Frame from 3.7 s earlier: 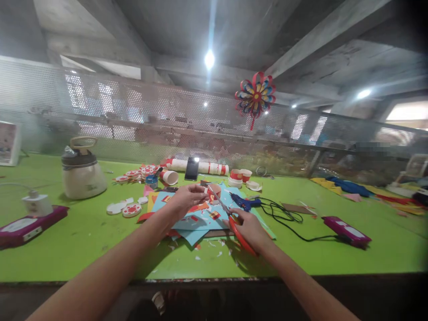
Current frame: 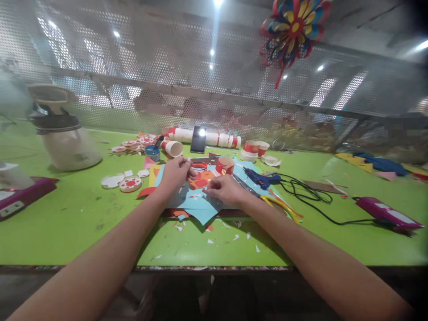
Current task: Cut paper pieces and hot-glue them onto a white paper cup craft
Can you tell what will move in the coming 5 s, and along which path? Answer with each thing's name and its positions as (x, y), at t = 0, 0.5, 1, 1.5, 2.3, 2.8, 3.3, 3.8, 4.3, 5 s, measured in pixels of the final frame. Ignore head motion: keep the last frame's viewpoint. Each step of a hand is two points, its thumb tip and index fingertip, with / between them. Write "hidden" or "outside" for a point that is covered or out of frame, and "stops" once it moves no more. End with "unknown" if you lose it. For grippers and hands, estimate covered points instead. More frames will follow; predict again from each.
small white paper cutout: hidden (209, 170) (211, 167) (215, 169) hidden hidden hidden hidden hidden (200, 179)
small red-orange paper piece: (206, 190) (213, 173) (214, 171) (217, 176) (220, 185) (207, 189) (205, 193) (207, 195) (205, 193) (208, 177)
left hand: (193, 163)/(193, 168) (215, 173)/(213, 179) (215, 170)/(215, 175) (219, 173)/(218, 178) (186, 151)/(185, 152) (181, 170)/(179, 171) (181, 180)/(182, 182) (185, 181)/(180, 183) (182, 183)/(182, 181) (208, 185)/(207, 186)
right hand: (205, 192)/(209, 197) (214, 176)/(212, 175) (216, 172)/(213, 170) (218, 169)/(218, 175) (213, 174)/(217, 180) (206, 183)/(212, 190) (205, 189)/(210, 194) (211, 191)/(211, 199) (208, 188)/(210, 195) (211, 176)/(212, 181)

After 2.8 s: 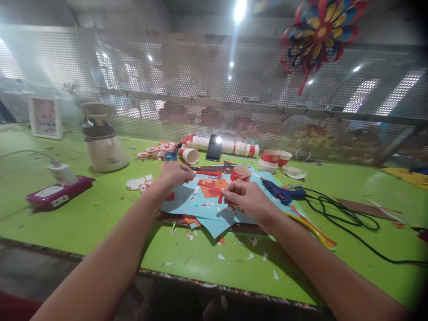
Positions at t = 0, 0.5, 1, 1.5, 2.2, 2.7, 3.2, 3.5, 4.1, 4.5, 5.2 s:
small white paper cutout: hidden hidden hidden hidden (214, 188) hidden hidden hidden hidden hidden (225, 187)
small red-orange paper piece: (221, 198) (218, 203) (221, 205) (218, 203) (222, 186) (223, 183) (224, 182) (224, 181) (223, 184) (220, 185) (226, 182)
left hand: (196, 176)/(194, 178) (196, 186)/(196, 189) (199, 188)/(195, 189) (197, 190)/(196, 188) (222, 194)/(220, 195) (226, 196)/(224, 198) (226, 191)/(224, 194) (226, 186)/(224, 188) (223, 184)/(224, 183) (221, 184)/(224, 182) (237, 195)/(234, 179)
right hand: (220, 192)/(226, 200) (219, 198)/(223, 204) (225, 201)/(224, 209) (222, 197)/(224, 205) (225, 185)/(227, 191) (224, 188)/(225, 192) (227, 187)/(226, 192) (230, 188)/(226, 195) (230, 189)/(228, 194) (214, 275)/(216, 284) (228, 184)/(230, 194)

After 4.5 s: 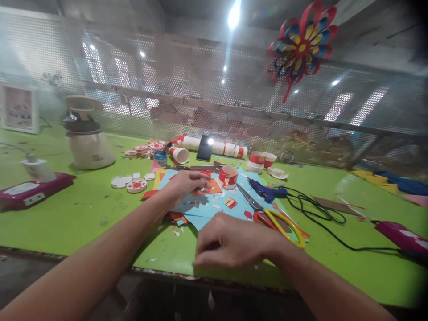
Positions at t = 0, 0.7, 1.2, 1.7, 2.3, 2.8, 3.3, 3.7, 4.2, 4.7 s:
left hand: (209, 183)/(212, 180) (223, 193)/(222, 177) (220, 185)/(219, 194) (217, 186)/(223, 190) (218, 185)/(225, 188) (220, 183)/(219, 192) (220, 185)/(222, 190) stops
right hand: (197, 267)/(199, 275) (215, 181)/(217, 191) (219, 180)/(223, 187) (219, 180)/(222, 186) (221, 179)/(223, 184) (219, 180)/(219, 186) (220, 181)/(216, 175) (213, 190)/(210, 175) (213, 188)/(211, 173) (213, 188)/(211, 176)

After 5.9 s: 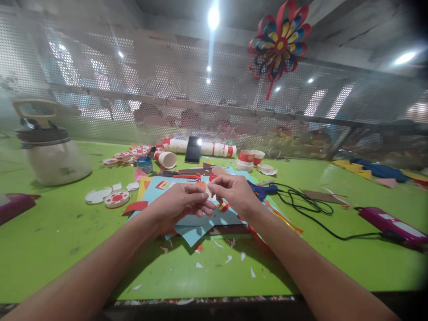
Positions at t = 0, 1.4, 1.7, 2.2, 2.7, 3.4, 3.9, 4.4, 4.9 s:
left hand: (212, 197)/(212, 200) (210, 193)/(212, 197) (212, 195)/(212, 201) (215, 199)/(216, 203) (216, 200)/(215, 209) (216, 199)/(217, 206) (216, 196)/(215, 206) (216, 195)/(217, 202) (215, 194)/(213, 204)

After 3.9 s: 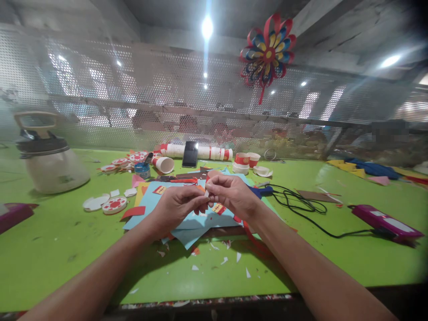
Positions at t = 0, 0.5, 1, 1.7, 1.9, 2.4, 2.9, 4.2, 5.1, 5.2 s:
scissors with red and yellow handles: (247, 228) (247, 228) (247, 228) (247, 228) (247, 228) (247, 228) (247, 228) (247, 228) (251, 215) (251, 214)
left hand: (209, 199)/(209, 208) (210, 198)/(211, 204) (208, 197)/(208, 207) (208, 195)/(207, 204) (201, 186)/(206, 199) (207, 192)/(204, 200) (206, 197)/(201, 203) (208, 192)/(206, 198) (200, 186)/(196, 195) (200, 185)/(197, 195)
right hand: (206, 186)/(209, 194) (206, 185)/(209, 192) (205, 185)/(210, 191) (205, 183)/(208, 190) (203, 183)/(208, 190) (202, 188)/(203, 191) (206, 180)/(207, 190) (202, 188)/(204, 194) (260, 224)/(262, 222) (268, 232)/(266, 225)

